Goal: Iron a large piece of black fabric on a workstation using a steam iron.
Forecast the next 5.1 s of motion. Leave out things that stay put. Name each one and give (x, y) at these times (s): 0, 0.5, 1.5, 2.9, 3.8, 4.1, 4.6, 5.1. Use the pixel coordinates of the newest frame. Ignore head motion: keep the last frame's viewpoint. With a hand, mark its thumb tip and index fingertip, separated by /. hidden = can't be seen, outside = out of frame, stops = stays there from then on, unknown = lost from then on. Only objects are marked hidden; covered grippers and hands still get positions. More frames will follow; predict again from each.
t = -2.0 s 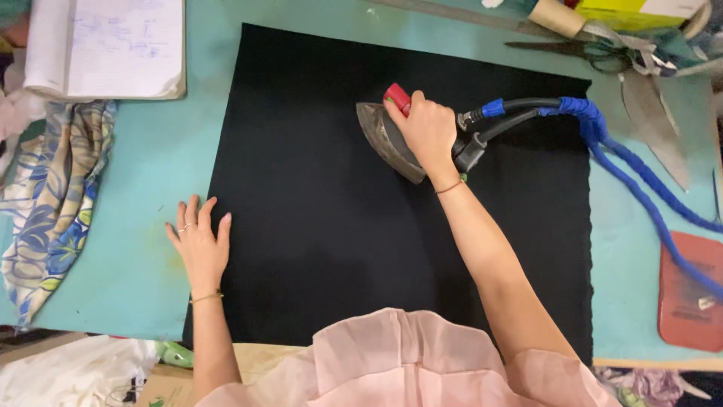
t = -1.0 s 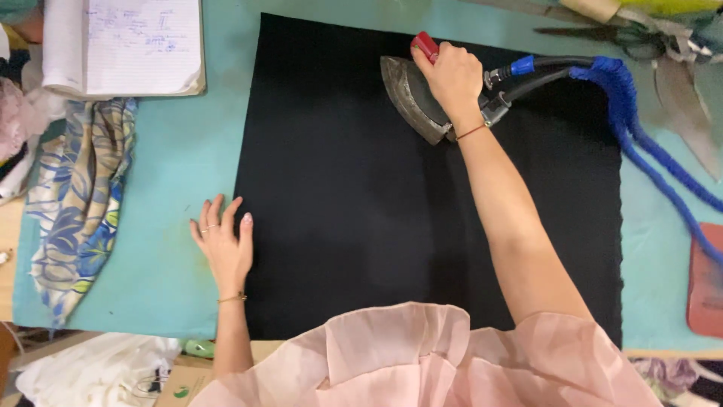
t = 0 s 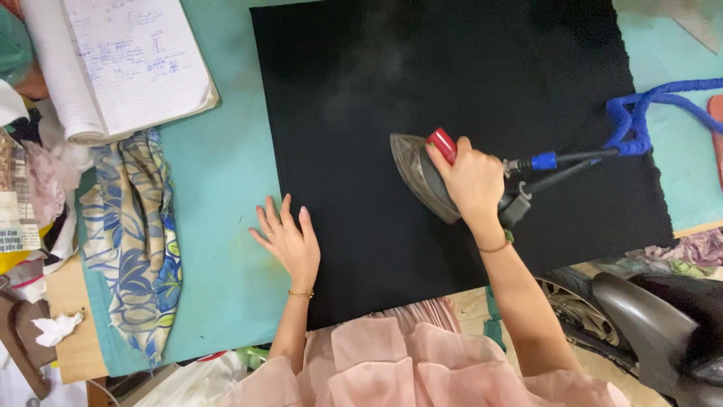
steam iron with red handle: (445, 174) (428, 120) (419, 54) (420, 102) (396, 151) (387, 121) stops
left hand: (303, 210)/(288, 197) (298, 181)/(280, 165) (291, 153)/(285, 133) (286, 149)/(281, 129) (280, 149)/(275, 129) (280, 150)/(274, 130) (279, 150)/(273, 129) (290, 121)/(283, 114)
right hand: (428, 146)/(458, 156) (412, 84)/(441, 98) (401, 7)/(430, 20) (401, 76)/(433, 81) (371, 149)/(402, 140) (361, 109)/(397, 106) (360, 104)/(396, 102) (360, 102)/(396, 101)

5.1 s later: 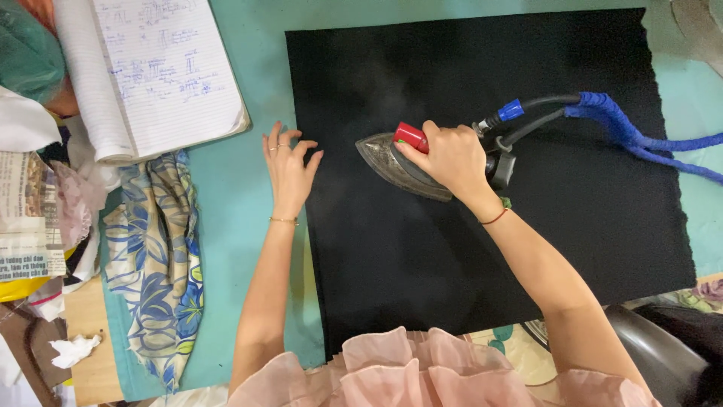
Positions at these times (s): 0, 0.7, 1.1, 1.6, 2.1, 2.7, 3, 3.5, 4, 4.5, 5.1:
steam iron with red handle: (424, 159) (424, 159) (424, 156) (425, 167) (435, 211) (416, 177) (404, 115) (412, 90) (415, 89) (413, 113) (420, 183)
left hand: (319, 152)/(313, 145) (281, 150)/(278, 152) (282, 152)/(278, 151) (278, 148)/(274, 145) (270, 150)/(272, 142) (306, 158)/(281, 142) stops
right hand: (398, 144)/(435, 145) (398, 142)/(434, 143) (399, 140)/(434, 141) (400, 143)/(435, 145) (413, 198)/(445, 197) (394, 162)/(428, 163) (384, 91)/(418, 95) (390, 55)/(422, 59) (392, 57)/(425, 60) (391, 85)/(424, 86) (394, 171)/(429, 169)

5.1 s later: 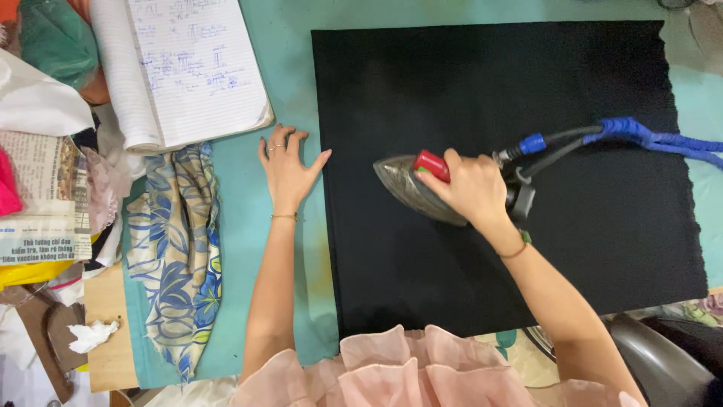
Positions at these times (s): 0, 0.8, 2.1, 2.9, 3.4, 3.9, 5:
steam iron with red handle: (443, 185) (438, 182) (436, 74) (437, 72) (436, 70) (436, 71) (458, 251)
right hand: (418, 173)/(453, 171) (414, 163)/(449, 165) (414, 34)/(445, 42) (415, 32)/(447, 37) (415, 31)/(447, 36) (415, 33)/(447, 38) (435, 252)/(464, 243)

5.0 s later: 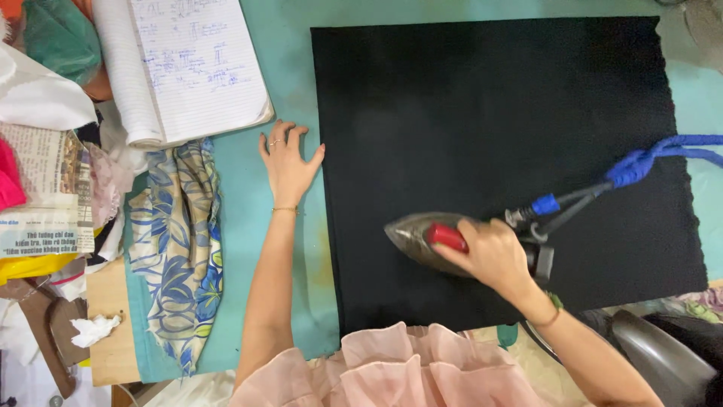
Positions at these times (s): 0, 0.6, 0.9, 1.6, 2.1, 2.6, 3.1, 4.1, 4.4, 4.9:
steam iron with red handle: (461, 244) (464, 209) (474, 176) (457, 331) (408, 233) (399, 263) (377, 199) (361, 62) (365, 57) (373, 51)
left hand: (321, 147)/(305, 132) (391, 287)/(370, 260) (394, 327)/(374, 299) (310, 281)/(297, 266) (293, 240)/(281, 221) (291, 231)/(276, 203) (290, 199)/(276, 178) (288, 186)/(273, 166) stops
right hand: (437, 245)/(466, 237) (437, 199)/(469, 193) (448, 157)/(479, 151) (428, 352)/(457, 331) (382, 215)/(415, 218) (377, 244)/(408, 253) (359, 166)/(390, 180) (334, 16)/(368, 34) (342, 13)/(377, 27) (346, 8)/(377, 17)

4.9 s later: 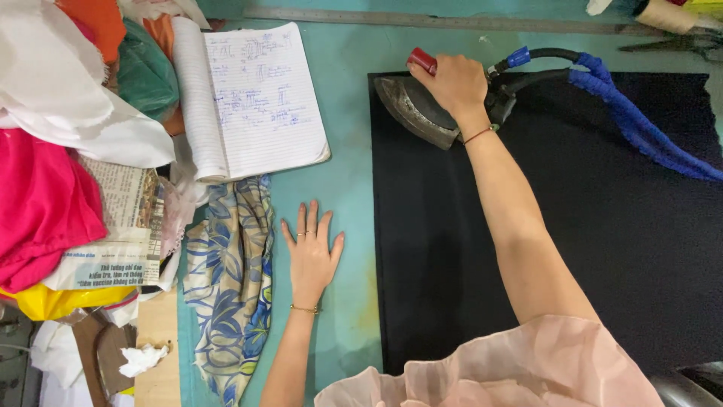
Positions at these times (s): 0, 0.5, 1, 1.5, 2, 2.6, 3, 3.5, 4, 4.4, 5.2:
steam iron with red handle: (432, 105) (433, 125) (451, 232) (472, 354) (456, 355) (450, 294) (451, 291) (447, 230) (445, 175) (436, 132) (424, 89)
left hand: (341, 233)/(328, 213) (342, 234)/(326, 213) (342, 236)/(327, 215) (340, 240)/(325, 217) (338, 239)/(323, 218) (338, 240)/(323, 219) (338, 241)/(323, 220) (372, 232)/(345, 211) (385, 216)/(355, 193) (383, 210)/(355, 187) (374, 210)/(352, 186)
right hand: (410, 67)/(437, 74) (410, 92)/(440, 98) (429, 213)/(463, 215) (451, 359)/(483, 352) (431, 362)/(465, 358) (424, 287)/(461, 284) (423, 281)/(462, 282) (421, 213)/(456, 212) (420, 151)/(455, 153) (411, 106)/(443, 104) (400, 53)/(429, 58)

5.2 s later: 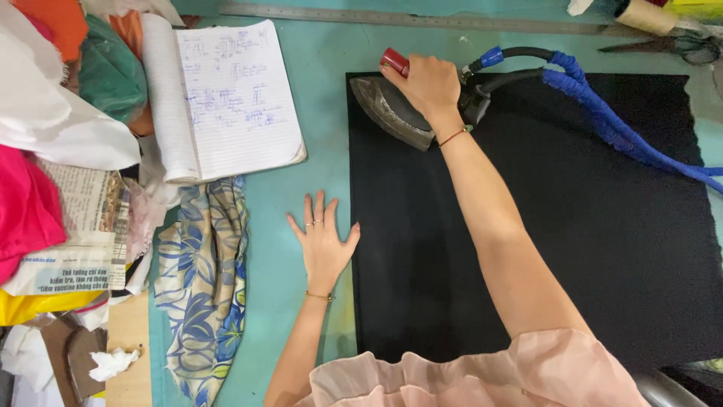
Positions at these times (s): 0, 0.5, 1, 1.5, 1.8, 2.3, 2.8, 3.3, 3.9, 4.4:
steam iron with red handle: (407, 104) (405, 111) (411, 112) (412, 129) (416, 182) (426, 251) (418, 220) (407, 153) (402, 117) (409, 121)
left hand: (356, 225)/(334, 201) (354, 223)/(333, 201) (355, 224)/(333, 201) (353, 227)/(331, 204) (354, 230)/(332, 205) (354, 235)/(334, 211) (362, 250)/(341, 224) (358, 247)/(341, 221) stops
right hand: (382, 68)/(412, 73) (382, 79)/(411, 83) (385, 76)/(418, 79) (386, 94)/(418, 97) (390, 149)/(424, 154) (404, 222)/(439, 229) (395, 187)/(430, 195) (383, 114)/(416, 121) (379, 76)/(411, 85) (384, 84)/(417, 89)

